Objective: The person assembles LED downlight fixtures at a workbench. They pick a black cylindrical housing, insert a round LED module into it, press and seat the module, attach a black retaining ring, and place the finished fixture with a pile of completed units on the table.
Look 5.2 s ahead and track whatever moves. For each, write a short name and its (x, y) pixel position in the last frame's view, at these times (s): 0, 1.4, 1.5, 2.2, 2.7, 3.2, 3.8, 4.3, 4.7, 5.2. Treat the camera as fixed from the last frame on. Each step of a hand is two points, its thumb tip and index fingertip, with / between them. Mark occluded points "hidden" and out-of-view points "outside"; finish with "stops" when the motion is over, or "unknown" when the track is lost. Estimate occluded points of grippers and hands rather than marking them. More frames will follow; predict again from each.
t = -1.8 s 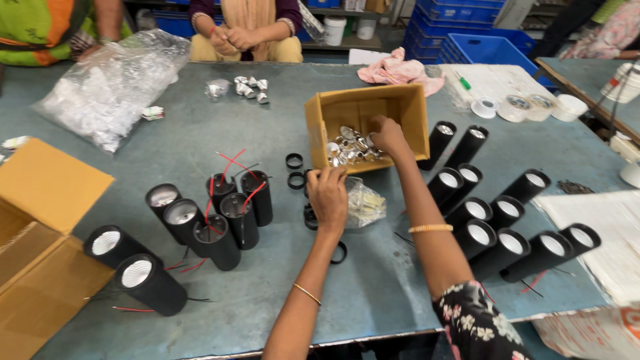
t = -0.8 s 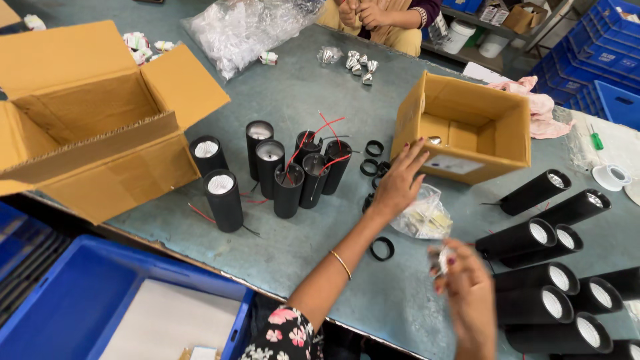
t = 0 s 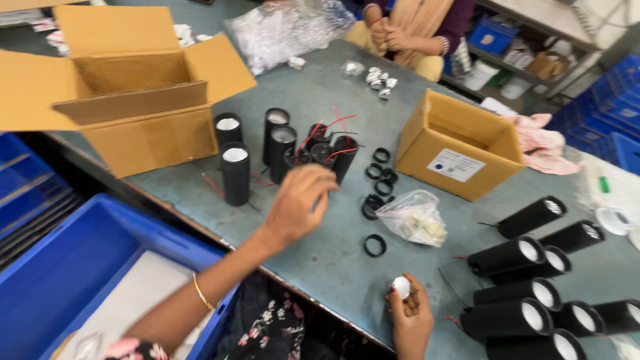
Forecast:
black cylindrical light housing: (296, 163) (390, 294) (384, 295) (372, 316) (354, 350) (361, 337) (364, 338) (366, 338) (362, 334) (355, 329)
silver reflector cup: (401, 288) (424, 259) (415, 255) (440, 271) (405, 321) (366, 298) (369, 298) (366, 299) (364, 296) (358, 289)
left hand: (328, 194)/(333, 186) (371, 312)/(359, 282) (367, 321)/(360, 282) (362, 328)/(371, 290) (355, 342)/(364, 306) (355, 340)/(367, 297) (354, 340)/(368, 298) (354, 339)/(369, 297) stops
right hand: (393, 292)/(404, 276) (440, 262)/(428, 245) (426, 259)/(421, 244) (436, 282)/(458, 257) (398, 349)/(418, 303) (364, 327)/(367, 278) (371, 326)/(369, 281) (371, 326)/(367, 276) (370, 313)/(374, 293) (363, 312)/(359, 291)

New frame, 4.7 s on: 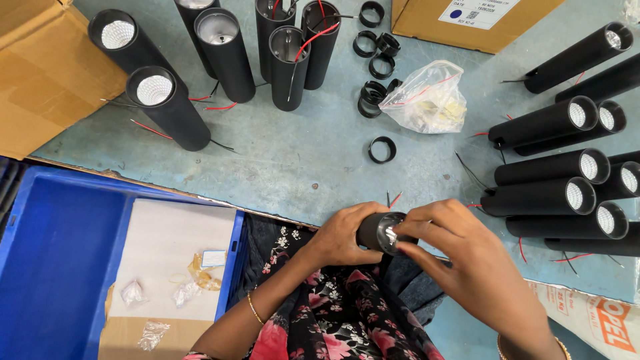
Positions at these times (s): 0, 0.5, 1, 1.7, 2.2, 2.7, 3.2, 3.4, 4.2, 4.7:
right hand: (402, 253)/(402, 231) (394, 256)/(385, 233) (402, 257)/(382, 219) (406, 256)/(384, 221) (427, 256)/(395, 228) (420, 244)/(385, 222) (413, 246)/(386, 220) (423, 245)/(384, 216) (424, 248)/(390, 225) (430, 249)/(380, 229)

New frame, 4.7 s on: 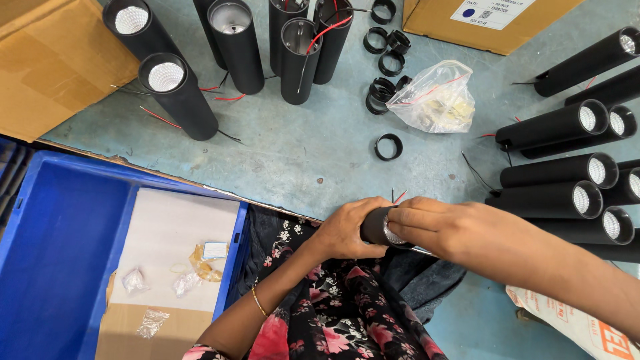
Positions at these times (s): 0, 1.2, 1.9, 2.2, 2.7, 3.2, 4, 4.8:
black cylindrical light housing: (381, 226) (383, 226) (386, 223) (388, 224) (390, 223) (392, 224) (394, 221) (397, 217)
silver reflector cup: (393, 230) (387, 226) (391, 222) (393, 223) (402, 222) (403, 223) (405, 219) (397, 217)
black retaining ring: (388, 147) (388, 147) (406, 161) (433, 196) (404, 226) (404, 228) (403, 229) (397, 221)
left hand: (385, 251)/(392, 210) (379, 247)/(387, 208) (382, 245)/(387, 207) (383, 246)/(386, 205) (387, 248)/(389, 206) (387, 249)/(393, 207) (391, 246)/(393, 204) (400, 215)/(397, 195)
right hand: (437, 248)/(388, 226) (412, 183)/(418, 155) (398, 172)/(406, 152) (432, 224)/(424, 176) (399, 251)/(400, 201) (388, 245)/(416, 206) (394, 248)/(404, 202) (418, 212)/(407, 189)

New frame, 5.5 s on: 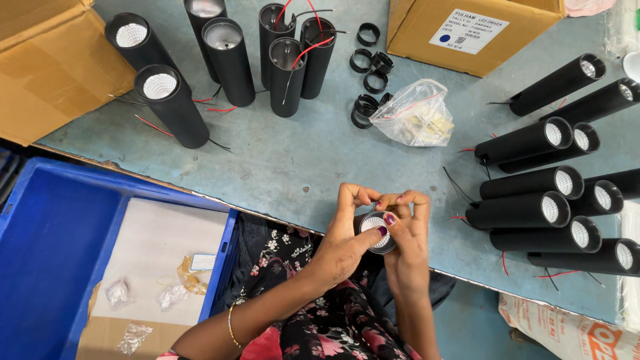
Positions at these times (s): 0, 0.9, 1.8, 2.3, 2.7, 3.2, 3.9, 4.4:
black cylindrical light housing: (375, 232) (374, 232) (370, 213) (370, 201) (371, 201) (403, 215) (609, 152) (602, 159)
silver reflector cup: (375, 232) (375, 234) (373, 218) (374, 204) (374, 203) (417, 221) (636, 140) (626, 152)
black retaining ring: (375, 232) (375, 234) (373, 216) (374, 202) (374, 203) (418, 222) (634, 139) (626, 152)
left hand: (381, 232)/(368, 201) (372, 235)/(373, 198) (352, 197)/(357, 174) (348, 188)/(352, 170) (350, 188)/(353, 175) (340, 190)/(348, 181) (294, 183)/(301, 178) (297, 103)/(263, 74)
right hand: (388, 220)/(399, 201) (392, 230)/(390, 208) (373, 204)/(376, 190) (374, 200)/(371, 191) (374, 201)/(373, 187) (362, 218)/(388, 185) (576, 147)/(607, 119) (592, 136)/(623, 94)

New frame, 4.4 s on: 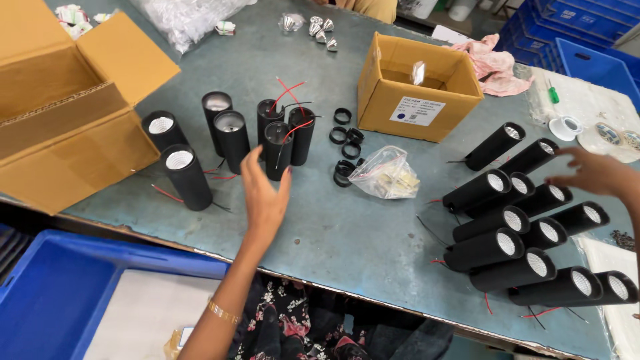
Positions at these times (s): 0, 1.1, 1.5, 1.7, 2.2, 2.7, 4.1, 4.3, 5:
small cardboard box of reflectors: (417, 89) (417, 89) (417, 89) (417, 89) (417, 89) (417, 89) (420, 100) (424, 86) (433, 111)
black cylindrical light housing: (277, 151) (339, 259) (339, 279) (344, 283) (345, 284) (341, 285) (340, 281) (338, 280) (331, 278)
left hand: (287, 170)/(259, 149) (326, 283)/(311, 229) (342, 293)/(337, 248) (340, 301)/(342, 263) (340, 303)/(344, 268) (339, 305)/(344, 268) (333, 300)/(339, 269) (331, 298)/(337, 268) (325, 296)/(334, 255)
right hand: (538, 184)/(552, 150) (346, 283)/(329, 234) (344, 297)/(332, 249) (358, 299)/(344, 271) (351, 302)/(336, 272) (356, 297)/(340, 276) (437, 79)/(447, 88) (430, 117)/(436, 104) (430, 153)/(417, 147)

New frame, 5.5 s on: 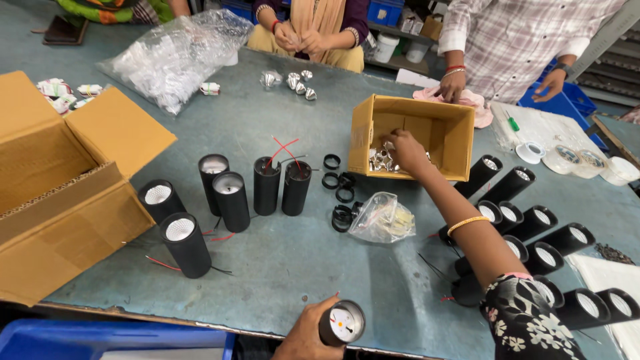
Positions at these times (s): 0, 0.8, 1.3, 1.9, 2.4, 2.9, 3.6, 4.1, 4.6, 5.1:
small cardboard box of reflectors: (412, 139) (403, 129) (390, 166) stops
black cylindrical light housing: (341, 323) (350, 315) (349, 325) (352, 338) (352, 340) (344, 338) (349, 337) stops
silver reflector cup: hidden (423, 124) (381, 247) (353, 333) (352, 335) (344, 337) (349, 334) stops
left hand: (343, 347)/(345, 305) (349, 346)/(345, 294) (348, 355)/(349, 311) outside/(349, 324) outside/(351, 325) outside/(354, 323) stops
right hand: (388, 149)/(380, 135) (413, 116)/(412, 113) (391, 275)/(373, 238) outside/(337, 321) outside/(337, 324) (359, 357)/(344, 338) (374, 349)/(343, 323) (363, 351)/(353, 320) (379, 342)/(350, 326) (369, 350)/(347, 315)

